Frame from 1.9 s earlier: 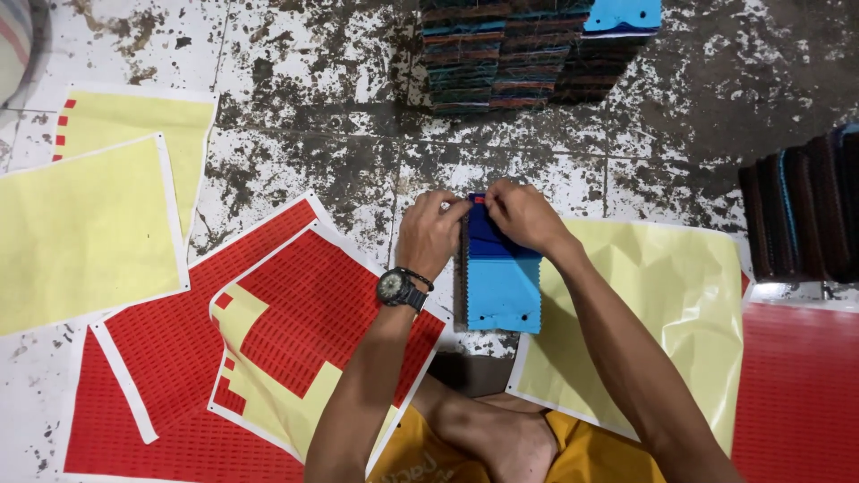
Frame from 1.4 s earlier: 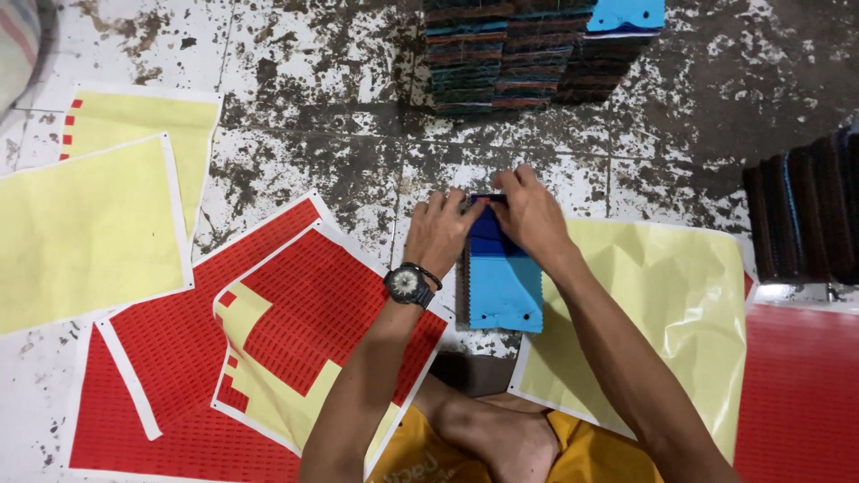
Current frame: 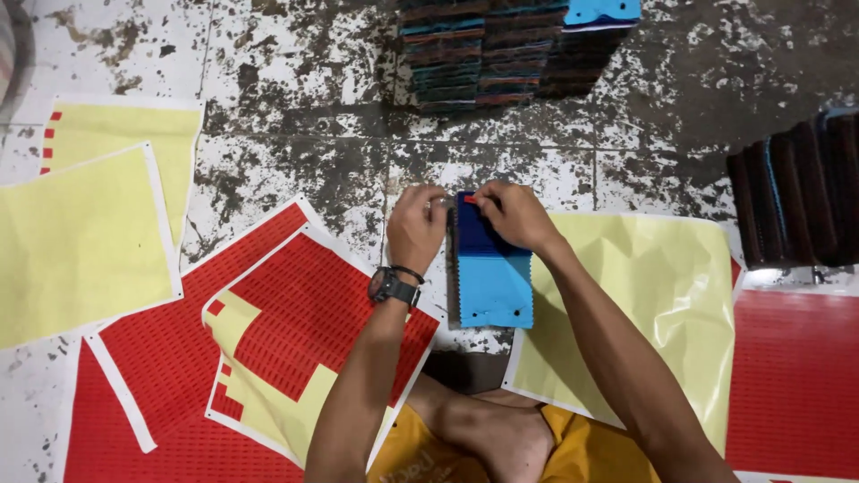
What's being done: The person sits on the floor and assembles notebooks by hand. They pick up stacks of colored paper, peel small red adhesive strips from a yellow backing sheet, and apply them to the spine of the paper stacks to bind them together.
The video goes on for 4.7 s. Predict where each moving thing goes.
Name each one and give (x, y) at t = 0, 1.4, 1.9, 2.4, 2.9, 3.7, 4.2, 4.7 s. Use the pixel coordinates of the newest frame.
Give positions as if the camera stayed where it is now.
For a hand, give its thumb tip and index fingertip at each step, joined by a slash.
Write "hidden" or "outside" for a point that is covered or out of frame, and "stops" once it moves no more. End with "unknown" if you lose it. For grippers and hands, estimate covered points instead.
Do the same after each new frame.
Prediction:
yellow backing sheet with red stickers: (631, 315) (631, 315) (631, 315) (631, 315) (631, 315) (631, 315) (618, 302) (611, 339)
left hand: (434, 202)/(445, 194) (456, 197)/(470, 194) (456, 195)/(476, 207) (454, 187)/(466, 211) (465, 190)/(469, 207) (469, 222)/(475, 210) (678, 362)/(714, 356) (698, 403)/(698, 343)
right hand: (480, 201)/(477, 204) (482, 206)/(489, 207) (497, 264)/(482, 220) (495, 245)/(485, 209) (501, 226)/(489, 209) (480, 361)/(482, 338) (672, 397)/(688, 389) (673, 451)/(693, 441)

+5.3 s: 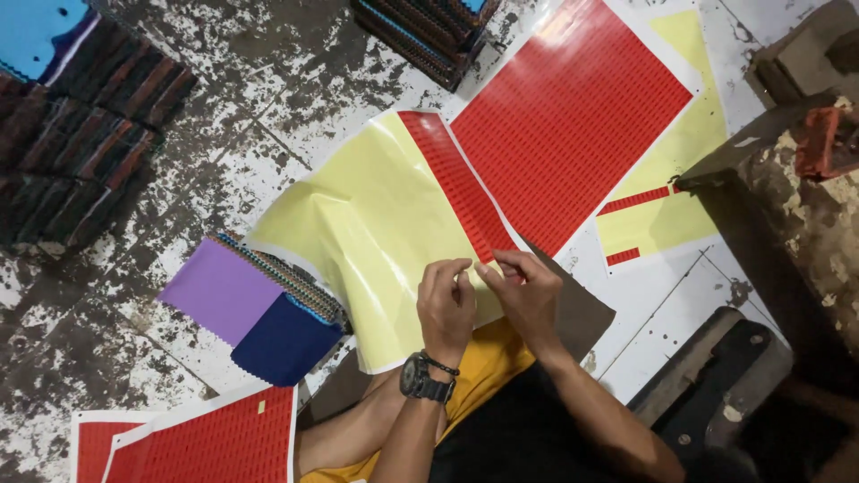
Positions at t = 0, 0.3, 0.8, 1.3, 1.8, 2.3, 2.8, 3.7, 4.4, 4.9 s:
small red sticker: hidden hidden hidden hidden hidden (474, 268) (451, 243) (421, 224) (393, 229) (396, 227)
small red sticker: hidden hidden hidden hidden hidden hidden (482, 262) (450, 250) (424, 245) (428, 244)
small red sticker: hidden hidden hidden hidden hidden hidden hidden (468, 260) (442, 255) (442, 255)
left hand: (462, 273)/(470, 262) (471, 274)/(473, 259) (470, 267)/(465, 256) (470, 270)/(461, 248) (474, 273)/(449, 239) (472, 272)/(437, 238) (471, 274)/(432, 239) (467, 268)/(419, 232) (402, 256)/(390, 232) (389, 262)/(393, 228)
right hand: (476, 267)/(495, 254) (478, 270)/(487, 262) (488, 269)/(492, 254) (477, 263)/(489, 254) (489, 283)/(487, 263) (480, 260)/(492, 244) (480, 270)/(487, 261) (477, 264)/(473, 255) (450, 268)/(459, 262) (465, 238)/(479, 230)

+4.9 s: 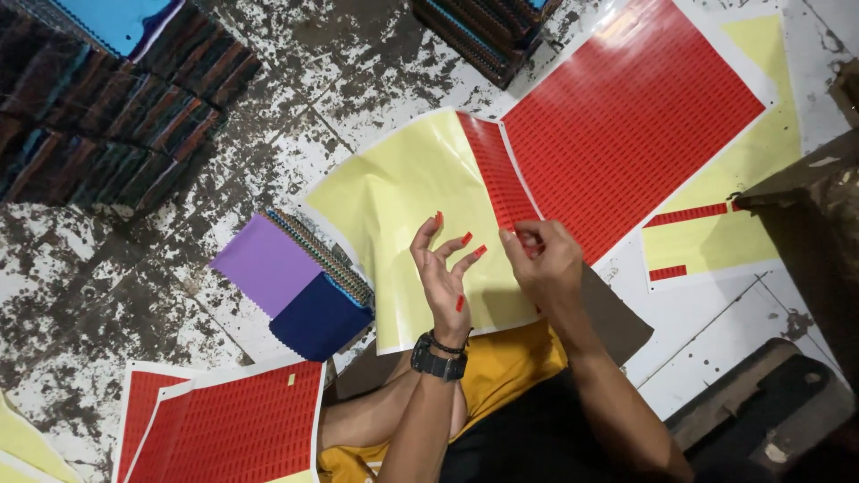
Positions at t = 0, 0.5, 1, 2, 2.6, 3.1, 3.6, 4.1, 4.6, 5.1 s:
fabric swatch book: (294, 284) (294, 284) (294, 284) (294, 284) (294, 284) (294, 284) (294, 284) (286, 297) (252, 314) (278, 302)
small red sticker: hidden hidden hidden (275, 256) (199, 328) (210, 270) (202, 271) (205, 251) (198, 255) (216, 244)
small red sticker: (438, 217) (438, 216) (439, 217) (294, 244) (157, 325) (211, 296) (217, 294) (208, 295) (197, 295) (225, 268)
small red sticker: (467, 237) (465, 234) (466, 236) (326, 255) hidden hidden hidden hidden hidden hidden
small red sticker: (481, 250) (480, 246) (479, 248) (347, 262) hidden hidden hidden hidden hidden hidden
small red sticker: (460, 303) (452, 299) (454, 301) (327, 333) (203, 399) hidden hidden hidden hidden hidden
small red sticker: hidden hidden (462, 313) (343, 343) hidden hidden hidden hidden hidden hidden
left hand: (428, 252)/(434, 218) (416, 251)/(429, 218) (415, 252)/(431, 218) (257, 303)/(276, 254) (130, 368)/(160, 321) (214, 317)/(201, 296) (219, 314)/(211, 296) (214, 314)/(186, 290) (202, 317)/(186, 299) (214, 310)/(208, 287)
right hand: (504, 236)/(519, 229) (471, 302)/(482, 293) (502, 223)/(519, 221) (352, 359)/(360, 329) (227, 314)/(224, 314) (230, 278)/(223, 268) (223, 294)/(212, 272) (232, 266)/(212, 252) (221, 282)/(206, 254) (235, 263)/(220, 245)

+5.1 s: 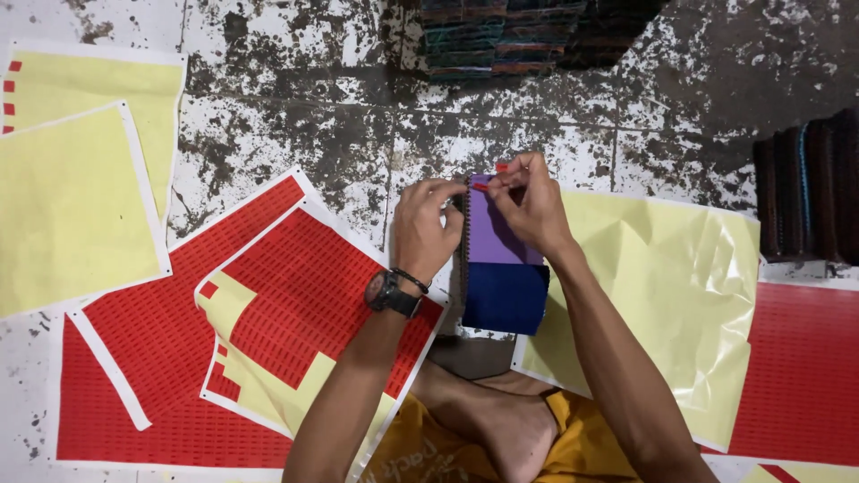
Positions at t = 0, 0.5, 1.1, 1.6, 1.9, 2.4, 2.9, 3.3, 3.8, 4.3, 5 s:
small red sticker: (502, 166) (496, 161) (491, 168) (487, 175) (484, 178) (479, 180) (485, 180) hidden hidden hidden hidden
left hand: (447, 209)/(463, 190) (458, 198)/(475, 190) (456, 196)/(470, 175) (445, 201)/(469, 176) (443, 201)/(462, 187) (450, 196)/(467, 187) (460, 192)/(475, 186) (446, 201)/(452, 162) (460, 208)/(469, 167) (444, 203)/(461, 183) (460, 193)/(478, 182)
right hand: (493, 191)/(508, 171) (491, 189)/(503, 166) (496, 184)/(496, 168) (499, 196)/(500, 187) (488, 187)/(493, 185) (487, 190)/(483, 188) (501, 185)/(497, 175) (494, 226)/(495, 213) (490, 200)/(487, 193) (491, 188)/(489, 189) (502, 185)/(497, 168)

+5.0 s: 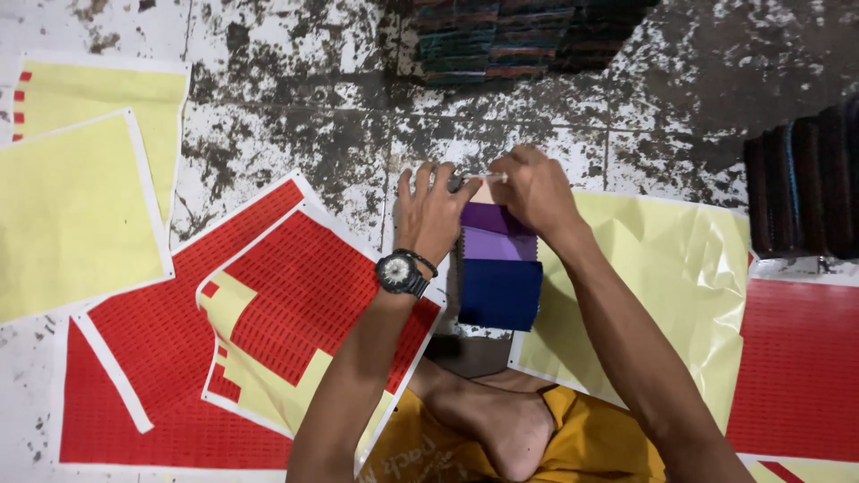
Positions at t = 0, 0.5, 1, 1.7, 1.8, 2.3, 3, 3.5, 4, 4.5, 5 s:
small red sticker: hidden (457, 193) (471, 201) (476, 182) (478, 184) (477, 182) hidden hidden hidden hidden hidden
small red sticker: hidden (439, 225) (450, 233) hidden hidden hidden (478, 205) (476, 181) (480, 181) hidden hidden
small red sticker: hidden (434, 237) hidden hidden hidden hidden hidden hidden hidden (469, 219) (478, 187)
left hand: (454, 194)/(471, 183) (434, 197)/(440, 158) (456, 199)/(461, 163) (449, 201)/(467, 193) (454, 195)/(471, 188) (445, 198)/(463, 175) (449, 159)/(455, 146) (449, 189)/(465, 185) (457, 188)/(473, 183) (470, 156)/(488, 146) (428, 168)/(437, 159)
right hand: (495, 187)/(491, 170) (494, 225)/(497, 215) (485, 207)/(482, 205) (488, 191)/(486, 193) (485, 191)/(485, 192) (495, 181)/(494, 184) (491, 207)/(486, 205) (484, 186)/(482, 188) (494, 186)/(496, 185) (483, 219)/(477, 212) (489, 194)/(484, 194)

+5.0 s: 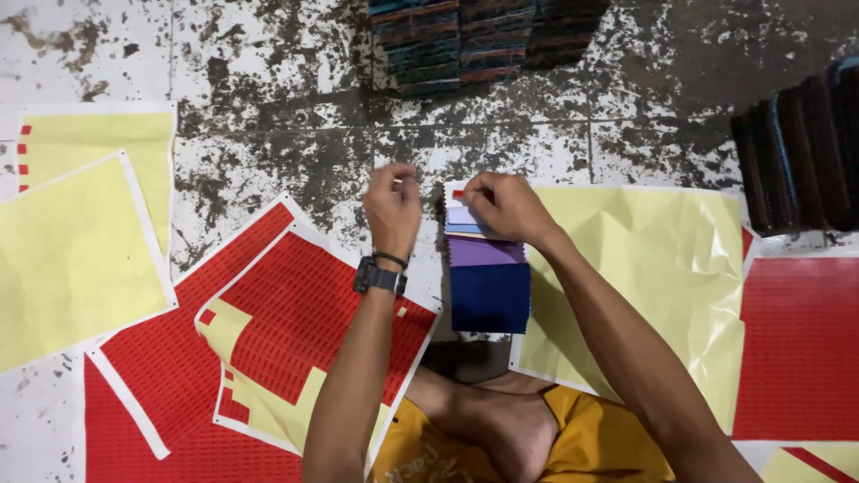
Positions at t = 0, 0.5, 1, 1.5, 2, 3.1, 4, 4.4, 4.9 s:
small red sticker: hidden hidden hidden (440, 236) (458, 196) (459, 190) hidden hidden hidden
left hand: (406, 179)/(414, 169) (437, 197)/(454, 191) (422, 205)/(436, 184) (433, 152)/(462, 142) (408, 176)/(412, 165) (432, 206)/(449, 191) (443, 174)/(467, 177) (450, 189)/(465, 180) (457, 205)/(471, 182)
right hand: (469, 199)/(464, 199) (465, 192)/(464, 195) (476, 188)/(480, 191) (455, 235)/(446, 228) (468, 200)/(464, 201) (478, 191)/(482, 190) (472, 224)/(468, 196) (485, 224)/(481, 211) (491, 328)/(481, 317)

